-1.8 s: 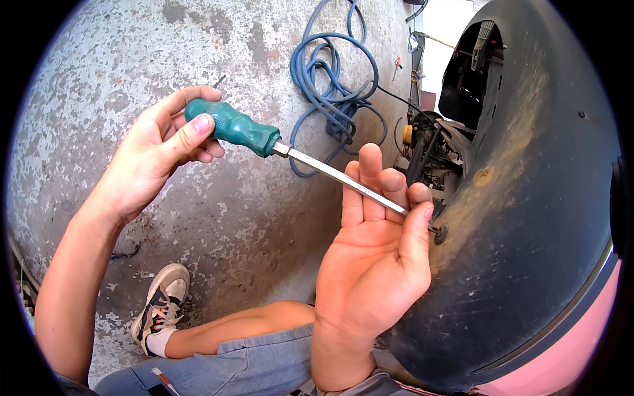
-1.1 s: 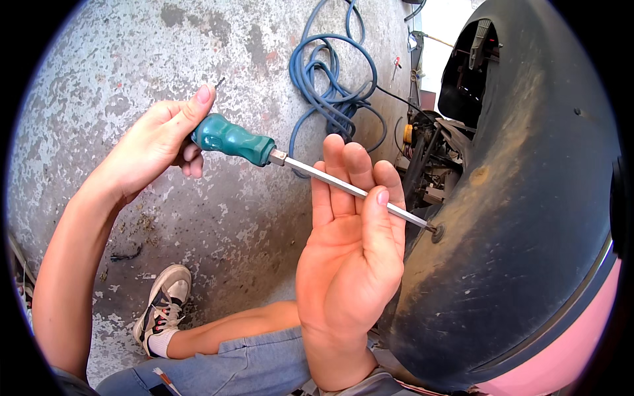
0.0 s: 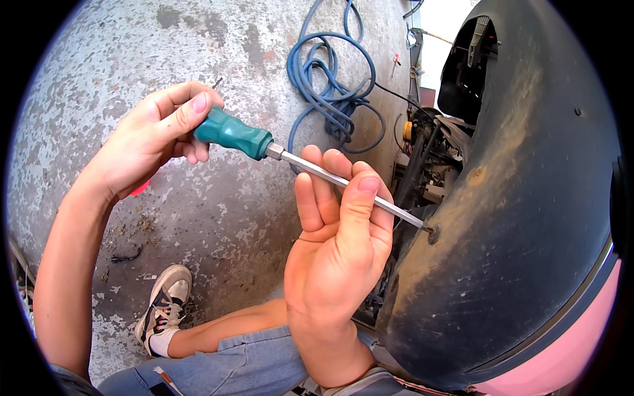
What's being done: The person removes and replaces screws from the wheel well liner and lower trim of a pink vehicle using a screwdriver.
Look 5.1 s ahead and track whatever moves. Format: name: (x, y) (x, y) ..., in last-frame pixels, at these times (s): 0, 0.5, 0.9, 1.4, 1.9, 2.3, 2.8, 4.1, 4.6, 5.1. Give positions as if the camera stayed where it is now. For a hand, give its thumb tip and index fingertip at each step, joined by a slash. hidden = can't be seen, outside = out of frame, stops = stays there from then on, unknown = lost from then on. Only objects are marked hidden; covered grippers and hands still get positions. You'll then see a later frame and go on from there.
green-handled screwdriver: (302, 163) (307, 171) (300, 170) (304, 174) (302, 174) (247, 183) (271, 188) (310, 179) (308, 174) (307, 166)
small dark metal screw: (429, 230) (433, 231) (431, 231) (431, 229) (437, 233) hidden hidden (440, 236) stops
left hand: (211, 88)/(220, 109) (208, 75)/(222, 107) (211, 89)/(201, 138) (187, 99)/(200, 121) (199, 94)/(189, 119) (431, 216)/(412, 215) (436, 218)/(419, 232) (197, 110)/(210, 132) (195, 105)/(211, 127) (191, 88)/(204, 124)
right hand: (372, 179)/(357, 160) (365, 182)/(347, 163) (369, 178)/(345, 161) (348, 173)/(329, 169) (339, 173)/(327, 155) (287, 172)/(277, 168) (304, 180)/(293, 177) (358, 180)/(335, 163) (364, 178)/(340, 162) (360, 180)/(346, 158)

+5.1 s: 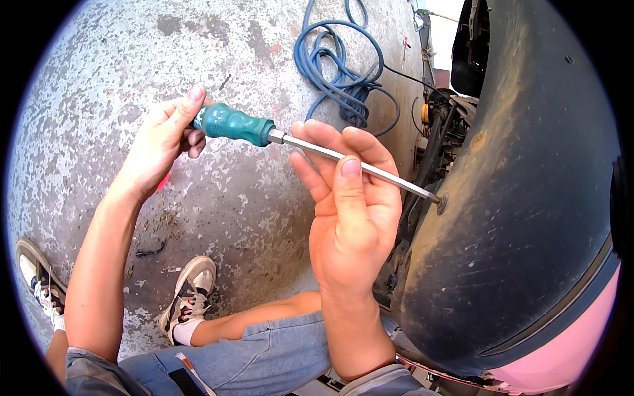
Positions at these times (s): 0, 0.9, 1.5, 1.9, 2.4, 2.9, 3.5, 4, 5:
green-handled screwdriver: (311, 148) (309, 144) (302, 146) (304, 149) (304, 147) (304, 147) (302, 145) (304, 147) (318, 185)
left hand: (197, 88)/(215, 119) (210, 80)/(207, 120) (200, 78)/(187, 139) (204, 88)/(216, 126) (206, 81)/(206, 133) (210, 90)/(208, 137) (200, 91)/(205, 128) (207, 92)/(204, 138) (432, 182)/(423, 197)
right hand: (359, 154)/(345, 135) (353, 147)/(335, 140) (344, 140)/(321, 140) (335, 141)/(315, 146) (349, 149)/(337, 140) (357, 144)/(336, 143) (350, 143)/(326, 142) (342, 148)/(328, 135) (355, 175)/(344, 170)

